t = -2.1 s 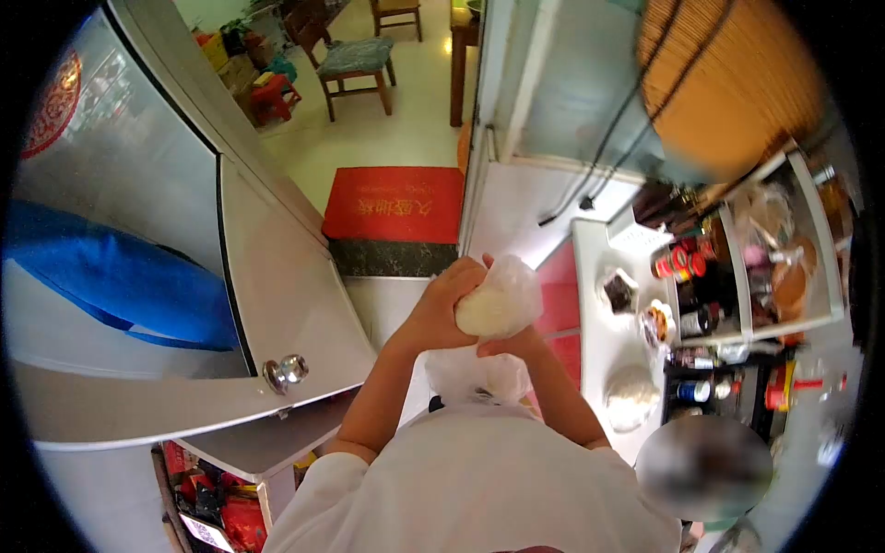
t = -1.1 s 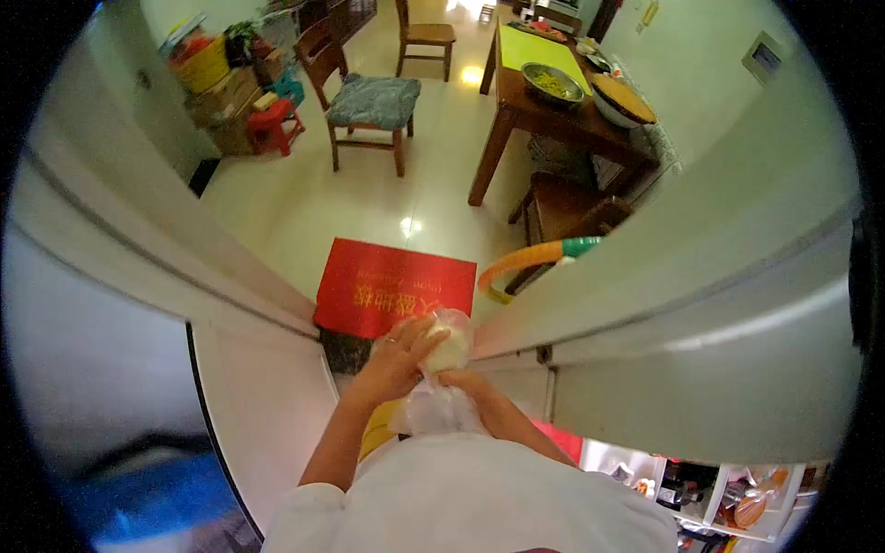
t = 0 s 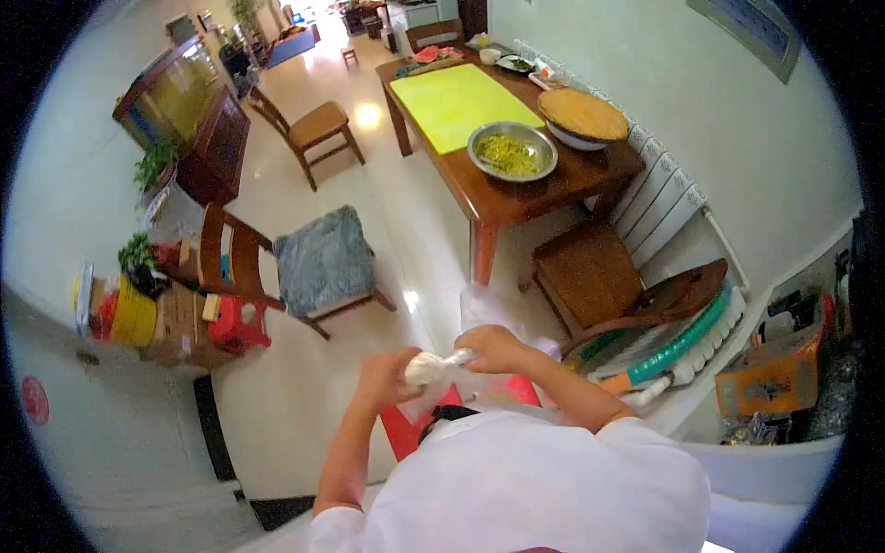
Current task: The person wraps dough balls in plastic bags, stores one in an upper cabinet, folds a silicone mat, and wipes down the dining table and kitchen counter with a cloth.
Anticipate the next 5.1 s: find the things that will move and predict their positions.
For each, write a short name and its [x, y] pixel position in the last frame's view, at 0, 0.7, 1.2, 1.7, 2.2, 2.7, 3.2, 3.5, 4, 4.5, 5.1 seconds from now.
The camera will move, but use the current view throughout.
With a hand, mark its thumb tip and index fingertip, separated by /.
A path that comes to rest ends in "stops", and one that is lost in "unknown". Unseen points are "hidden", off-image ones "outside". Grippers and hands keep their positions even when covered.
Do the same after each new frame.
dough ball in clear plastic bag: [426, 371] [361, 166] [392, 123] [430, 86] [480, 75] [564, 84] [585, 117] hidden hidden hidden hidden
round bamboo tray: [582, 115] [582, 115] [582, 115] [580, 115] [597, 94] [597, 104] [587, 107] [588, 111] [580, 115] stops
left hand: [414, 385]/[417, 354] [359, 171]/[353, 161] [388, 129]/[389, 119] [429, 84]/[431, 84] [481, 73]/[487, 74] [562, 83]/[566, 82] [578, 111]/[582, 107] [523, 86]/[527, 81] [411, 89]/[411, 83] [409, 87]/[402, 75] [423, 70]/[426, 71]
right hand: [469, 368]/[461, 356] [383, 157]/[381, 156] [419, 104]/[420, 104] [577, 127]/[579, 147] [596, 112]/[596, 118] [584, 131]/[592, 138] [569, 135]/[577, 141] [574, 124]/[590, 144] [572, 130]/[577, 141] [452, 92]/[454, 98] [447, 140]/[460, 147]

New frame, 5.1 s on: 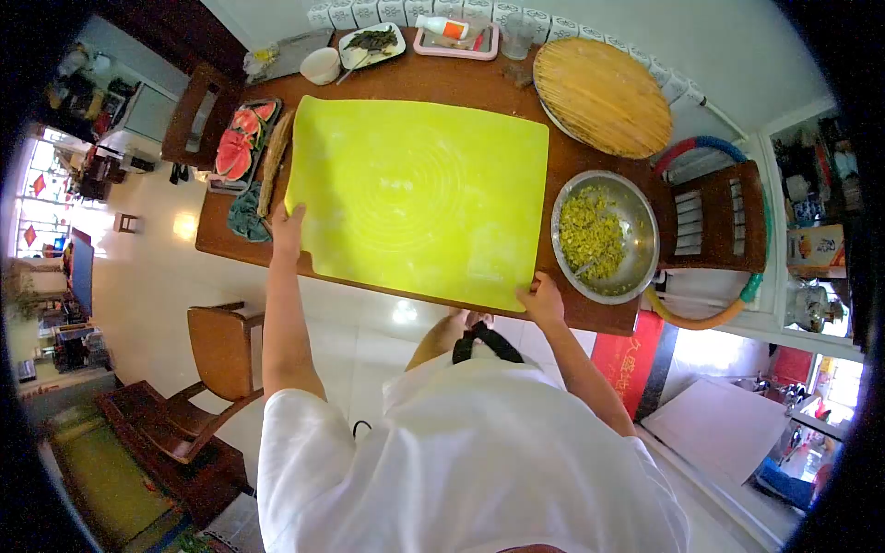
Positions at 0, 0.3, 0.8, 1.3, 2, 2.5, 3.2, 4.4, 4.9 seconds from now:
lime green silicone mat: [419, 199] [411, 195] [388, 187] [442, 203] [466, 215] [445, 225] [445, 198] [470, 212] [486, 210]
left hand: [301, 204]/[299, 197] [280, 186]/[282, 181] [239, 163]/[243, 156] [398, 202]/[412, 171] [423, 242]/[444, 231] [368, 233]/[381, 224] [353, 209]/[342, 197] [433, 255]/[440, 244] [281, 177]/[263, 170]
right hand: [518, 292]/[532, 278] [509, 281]/[520, 272] [487, 253]/[490, 238] [477, 286]/[481, 269] [497, 299]/[495, 296] [476, 277]/[473, 266] [494, 241]/[515, 241] [462, 236]/[468, 222] [477, 223]/[484, 201]

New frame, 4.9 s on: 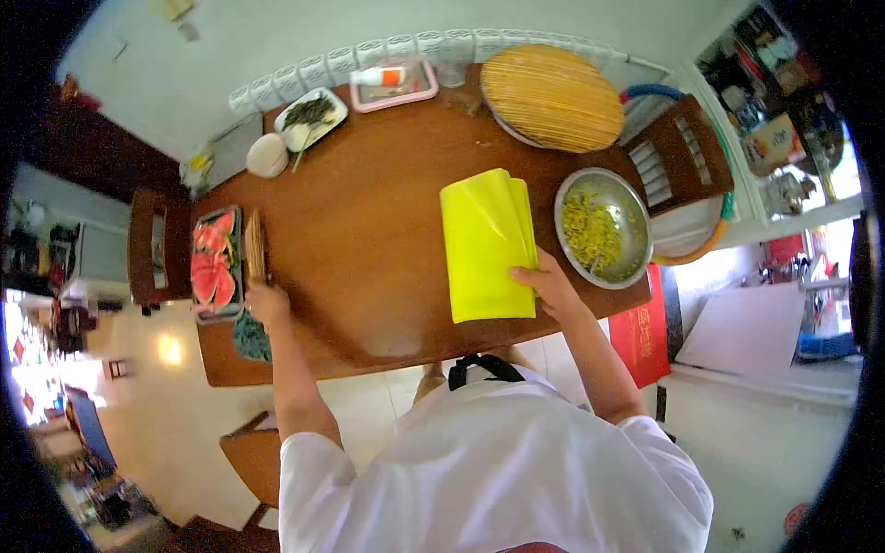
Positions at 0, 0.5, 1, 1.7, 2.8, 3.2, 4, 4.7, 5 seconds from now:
round bamboo tray: [552, 97] [552, 97] [552, 97] [556, 96] [487, 39] [525, 58] [546, 97] [473, 54] [416, 122]
lime green silicone mat: [489, 246] [507, 234] [486, 238] [487, 256] [555, 107] [554, 144] [542, 132] [531, 121] [531, 121]
straw hand brush: [254, 256] [439, 211] [518, 247] [508, 254] [573, 90] hidden hidden [544, 131] [544, 131]
steel bowl of vegetable filling: [603, 228] [603, 228] [603, 228] [603, 228] [603, 228] [603, 228] [594, 236] [619, 153] [582, 86]
left hand: [274, 286]/[253, 285] [441, 250]/[428, 229] [514, 267]/[507, 241] [535, 109]/[530, 115] [404, 75]/[407, 69] [472, 85]/[472, 86] [523, 116]/[521, 120] [423, 128]/[428, 124] [354, 210]/[360, 207]
right hand: [512, 271]/[506, 246] [525, 258]/[519, 237] [510, 258]/[502, 256] [500, 267]/[503, 253] [571, 92]/[571, 84] [550, 102]/[560, 98] [628, 264]/[638, 262] [656, 194]/[651, 193] [617, 117]/[617, 121]

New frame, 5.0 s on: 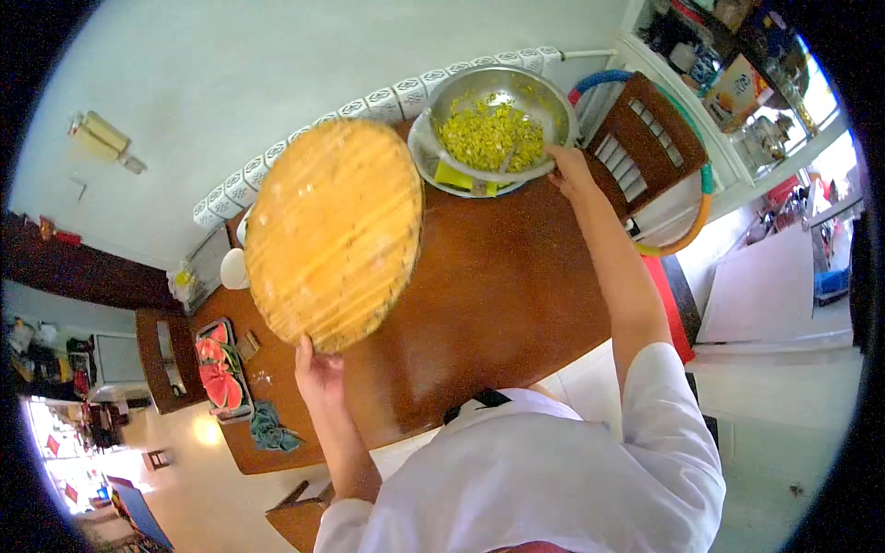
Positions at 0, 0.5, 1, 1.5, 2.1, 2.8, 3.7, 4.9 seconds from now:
round bamboo tray: [335, 232] [331, 338] [335, 351] [358, 349] [404, 336] [447, 348] [565, 336] [598, 348]
steel bowl of vegetable filling: [499, 123] [454, 124] [450, 126] [438, 142] stops
dark green wiping cloth: [272, 429] [272, 429] [272, 429] [272, 429] [262, 415] [275, 353] [379, 247] [374, 282]
left hand: [300, 336]/[306, 329] [318, 420]/[319, 417] [330, 424]/[332, 428] [361, 404]/[363, 397] [263, 421]/[245, 430] [279, 355]/[259, 353] [382, 266]/[370, 249] [366, 291]/[370, 278]
right hand: [546, 144]/[548, 146] [498, 135]/[504, 138] [502, 123]/[510, 135] [454, 316]/[452, 313] [469, 338]/[472, 325] [508, 377]/[507, 362] [616, 382]/[612, 371] [636, 409]/[635, 396]

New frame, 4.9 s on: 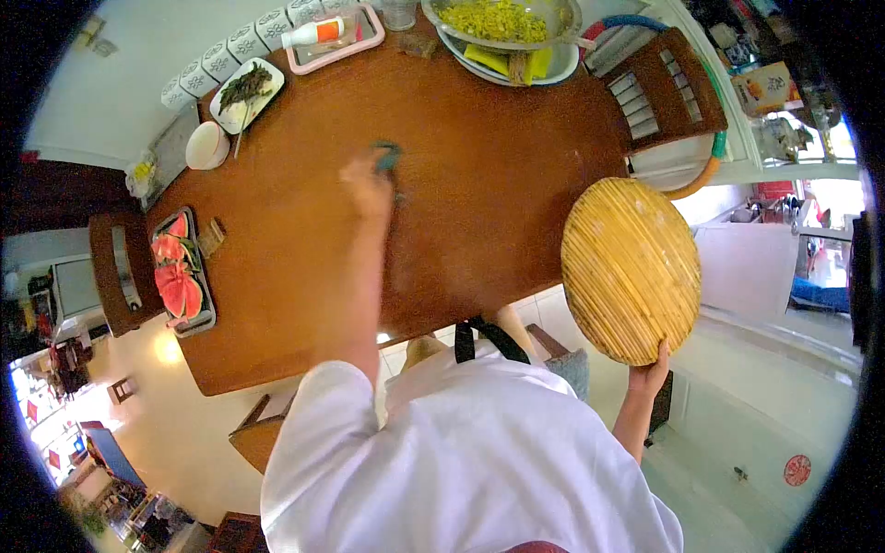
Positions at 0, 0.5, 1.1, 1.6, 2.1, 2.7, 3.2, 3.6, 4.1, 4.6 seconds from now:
round bamboo tray: [631, 271] [629, 237] [671, 218] [680, 251] [687, 282] [692, 304] [690, 294] [688, 276] [684, 249] [676, 200]
dark green wiping cloth: [386, 160] [396, 253] [519, 249] [384, 231] [577, 209] [623, 222] [514, 99] [562, 133] [419, 71] [572, 211]
left hand: [378, 167]/[386, 152] [394, 269]/[397, 256] [513, 273]/[518, 255] [412, 238]/[388, 231] [570, 224]/[581, 210] [617, 243]/[626, 234] [535, 113]/[519, 93] [554, 152]/[566, 138] [435, 91]/[428, 72] [571, 244]/[576, 221]
right hand: [666, 342]/[661, 329] [675, 302]/[668, 286] [710, 274]/[701, 263] unknown

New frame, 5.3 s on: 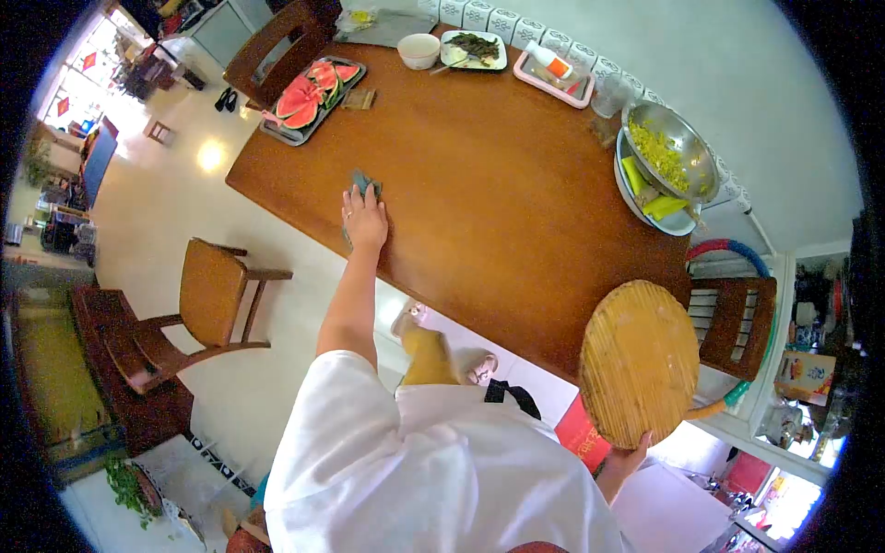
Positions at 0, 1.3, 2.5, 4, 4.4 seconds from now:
round bamboo tray: [639, 364] [549, 293] [573, 322] [595, 435] [599, 444]
dark green wiping cloth: [364, 189] [356, 92] [321, 207] [633, 273] [636, 263]
left hand: [376, 205]/[365, 187] [363, 107]/[356, 92] [336, 227]/[321, 208] [625, 274]/[638, 266] [627, 274]/[637, 261]
right hand: [653, 434]/[646, 419] [562, 365]/[563, 357] [583, 402]/[585, 386] [558, 476]/[558, 469] [564, 477]/[562, 476]

